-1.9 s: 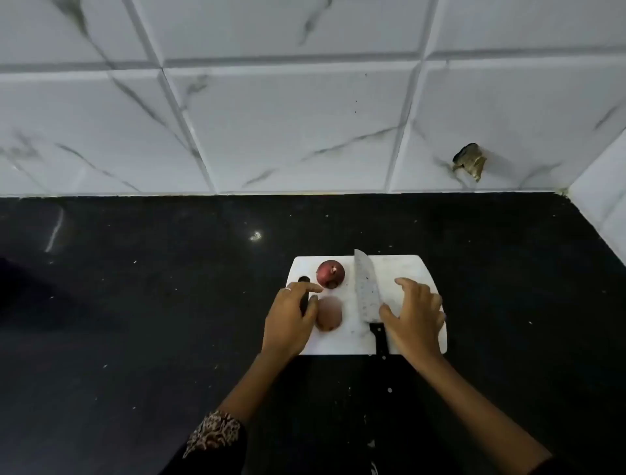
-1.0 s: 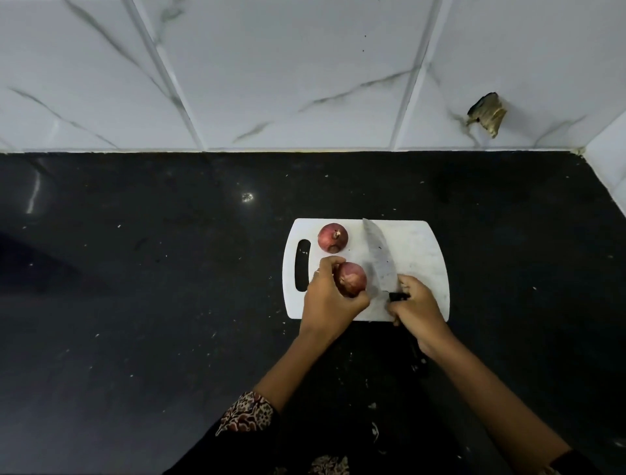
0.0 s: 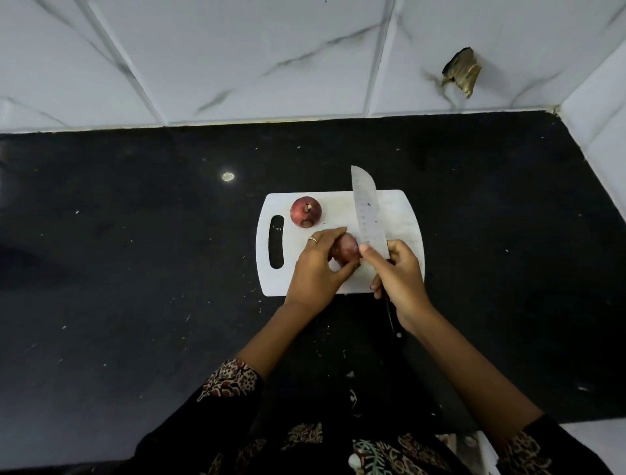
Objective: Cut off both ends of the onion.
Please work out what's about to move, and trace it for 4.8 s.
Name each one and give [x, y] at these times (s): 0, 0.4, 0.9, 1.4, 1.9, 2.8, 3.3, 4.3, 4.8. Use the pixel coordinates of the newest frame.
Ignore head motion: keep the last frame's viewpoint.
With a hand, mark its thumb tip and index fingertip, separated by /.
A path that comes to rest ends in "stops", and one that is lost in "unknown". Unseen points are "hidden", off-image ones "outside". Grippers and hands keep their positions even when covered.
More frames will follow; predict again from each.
red onion: [344, 249] [343, 247] [344, 247] [348, 250] [344, 248] [347, 251] [351, 260] [352, 261] [355, 258]
black-handled kitchen knife: [374, 241] [382, 256] [372, 254] [370, 247] [363, 244] [365, 250] [370, 260] [373, 263] [369, 258]
left hand: [357, 263]/[345, 227] [351, 258]/[342, 227] [354, 258]/[346, 227] [356, 263]/[350, 229] [352, 261]/[343, 229] [355, 266]/[347, 234] [350, 259]/[348, 239] [356, 278]/[343, 244] [359, 275]/[346, 244]
right hand: [362, 246]/[368, 248] [381, 266]/[381, 264] [372, 268]/[375, 260] [375, 266]/[375, 256] [371, 269]/[370, 250] [373, 282]/[369, 262] [379, 293]/[376, 274] [379, 296]/[374, 275] [364, 296]/[367, 276]

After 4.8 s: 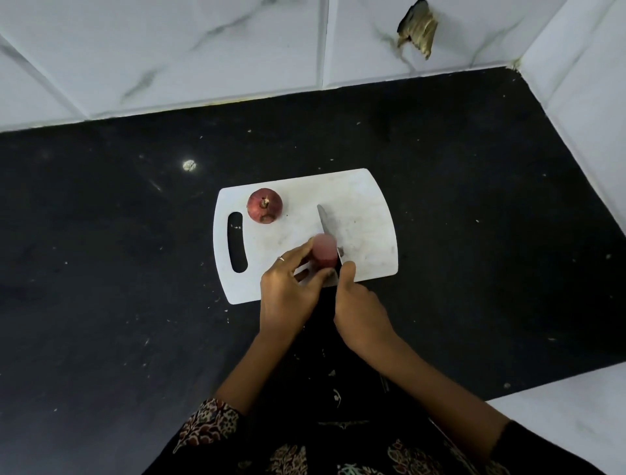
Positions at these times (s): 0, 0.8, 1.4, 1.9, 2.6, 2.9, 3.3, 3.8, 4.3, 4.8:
red onion: [324, 251] [300, 244] [290, 244] [303, 240] [294, 241] [299, 248] [296, 250] [287, 245] [294, 247] [314, 245]
black-handled kitchen knife: [337, 250] [360, 228] [350, 221] [350, 226] [339, 226] [332, 234] [336, 232] [340, 233] [355, 265] [344, 250]
papery onion skin: hidden hidden hidden hidden hidden hidden [316, 253] [315, 261] [325, 317] [326, 309]
small yellowish onion end: hidden [331, 249] [344, 243] hidden hidden hidden hidden hidden [360, 242] [360, 242]
left hand: [329, 269]/[312, 236] [317, 257]/[284, 218] [304, 238]/[286, 234] [283, 231]/[325, 244] [293, 234]/[305, 239] [305, 241]/[305, 239] [300, 253]/[288, 226] [289, 245]/[266, 218] [302, 250]/[290, 229] [319, 254]/[305, 219]
right hand: [337, 291]/[339, 268] [341, 244]/[362, 237] [344, 238]/[354, 223] [325, 237]/[344, 243] [306, 245]/[319, 227] [302, 258]/[315, 238] [314, 250]/[324, 234] [321, 249]/[328, 238] [337, 286]/[340, 270] [345, 257]/[336, 257]

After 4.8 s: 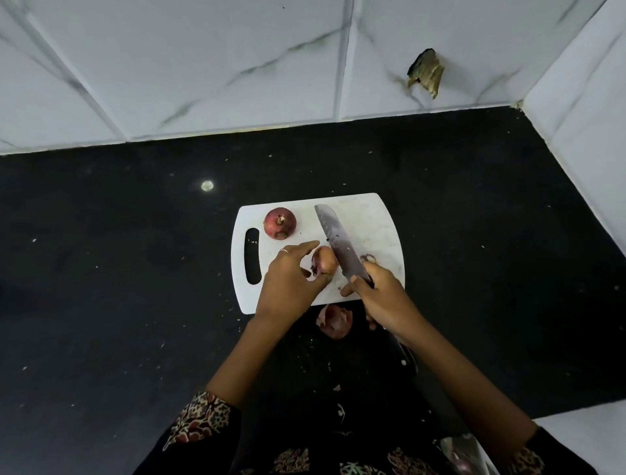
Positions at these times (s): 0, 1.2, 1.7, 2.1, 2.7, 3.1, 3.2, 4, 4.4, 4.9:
red onion: [325, 261] [322, 263] [322, 262] [323, 263] [324, 262] [324, 262] [324, 262] [327, 263] [308, 266] [307, 266]
black-handled kitchen knife: [353, 267] [345, 263] [337, 254] [337, 255] [343, 263] [342, 262] [339, 260] [344, 266] [348, 283] [364, 274]
left hand: [329, 270]/[317, 237] [331, 274]/[322, 248] [330, 274]/[323, 249] [329, 275]/[323, 249] [331, 275]/[323, 247] [330, 275]/[324, 249] [330, 275]/[325, 249] [330, 275]/[327, 248] [313, 281]/[301, 253] [316, 280]/[299, 247]
right hand: [353, 273]/[345, 274] [358, 281]/[353, 277] [353, 278]/[345, 271] [353, 280]/[345, 272] [361, 290]/[352, 272] [357, 288]/[351, 274] [355, 284]/[348, 272] [358, 295]/[351, 279] [361, 311]/[357, 292] [364, 285]/[366, 282]

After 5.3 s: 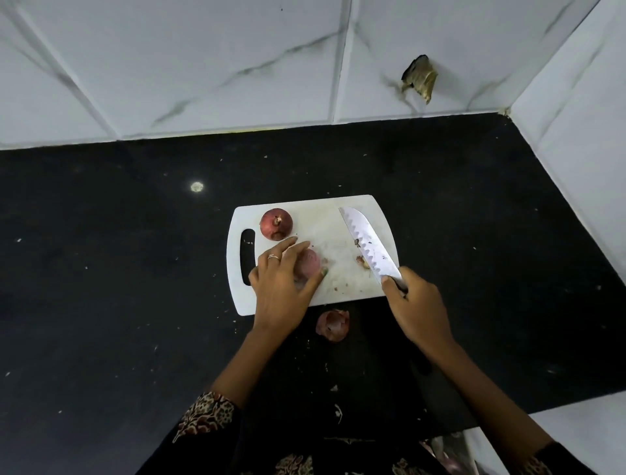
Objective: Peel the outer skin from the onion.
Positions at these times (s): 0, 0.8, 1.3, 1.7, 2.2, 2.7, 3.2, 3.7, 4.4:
red onion: [307, 263] [306, 263] [305, 262] [305, 265] [316, 262] [324, 274] [324, 262] [311, 264] [306, 263]
black-handled kitchen knife: [383, 264] [393, 260] [386, 237] [381, 239] [359, 240] [351, 241] [359, 235] [381, 225] [387, 232]
small pink onion end: hidden hidden hidden hidden hidden hidden [328, 248] [349, 235] [353, 259]
left hand: [322, 267]/[306, 240] [342, 243]/[347, 241] [307, 260]/[298, 245] [320, 272]/[299, 243] [335, 273]/[309, 239] [317, 252]/[313, 253] [318, 246]/[329, 250] [303, 251]/[318, 254] [296, 239]/[315, 244]
right hand: [384, 278]/[393, 296] [392, 275]/[397, 294] [391, 242]/[392, 253] [386, 243]/[390, 248] [328, 252]/[353, 246] [332, 255]/[346, 239] [329, 245]/[342, 238] [350, 234]/[359, 226] [386, 238]/[389, 246]

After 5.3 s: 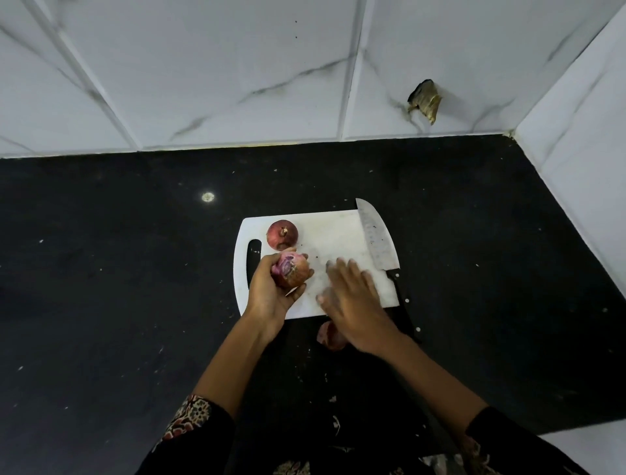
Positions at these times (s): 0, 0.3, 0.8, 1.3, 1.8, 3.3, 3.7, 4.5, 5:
red onion: [291, 268] [288, 271] [288, 272] [314, 279] [325, 283] [328, 295] [329, 302] [319, 295] [314, 293]
papery onion skin: [331, 336] [326, 364] [328, 384] stops
small yellowish onion end: [344, 313] [333, 331] [332, 347] [332, 365] stops
small pink onion end: [331, 316] [319, 336] [314, 352] [315, 362] stops
left hand: [282, 254]/[300, 248] [278, 256]/[296, 251] [279, 256]/[299, 254] [309, 259]/[332, 264] [312, 264]/[337, 268] [328, 277]/[340, 281] [330, 285]/[340, 283] [320, 280]/[330, 277] [317, 282]/[323, 271]
right hand: [315, 293]/[326, 261] [333, 293]/[326, 293] [322, 354]/[310, 335] [315, 274]/[322, 256] [332, 294]/[337, 281] [333, 290]/[331, 275] [348, 291]/[335, 278] [327, 299]/[335, 285] [336, 289]/[335, 288]

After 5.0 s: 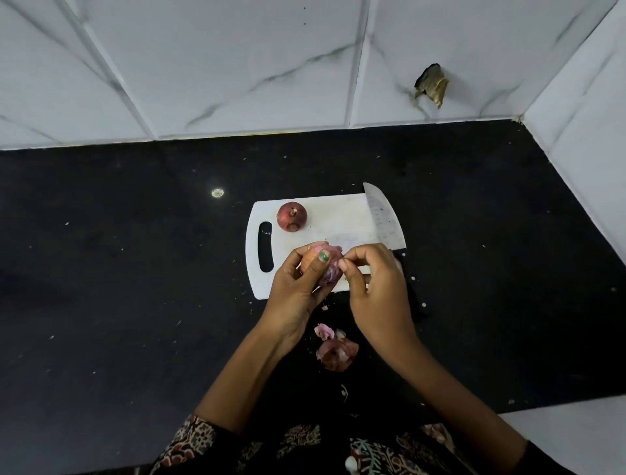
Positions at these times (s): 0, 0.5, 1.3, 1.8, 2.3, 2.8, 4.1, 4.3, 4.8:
red onion: [323, 264] [330, 265] [327, 267] [328, 271] [328, 274] [330, 278] [322, 276] stops
left hand: [326, 252]/[331, 245] [314, 243]/[339, 248] [309, 244]/[335, 249] [310, 245]/[338, 253] [311, 245]/[341, 255] [318, 245]/[341, 259] [309, 245]/[333, 257] [310, 246]/[333, 258] [307, 250]/[330, 259]
right hand: [343, 260]/[343, 259] [338, 268]/[339, 250] [343, 269]/[340, 253] [346, 270]/[344, 259] [343, 269]/[344, 265] [344, 273]/[345, 274] [335, 276]/[336, 276] [325, 287]/[335, 278] [331, 282]/[334, 279]

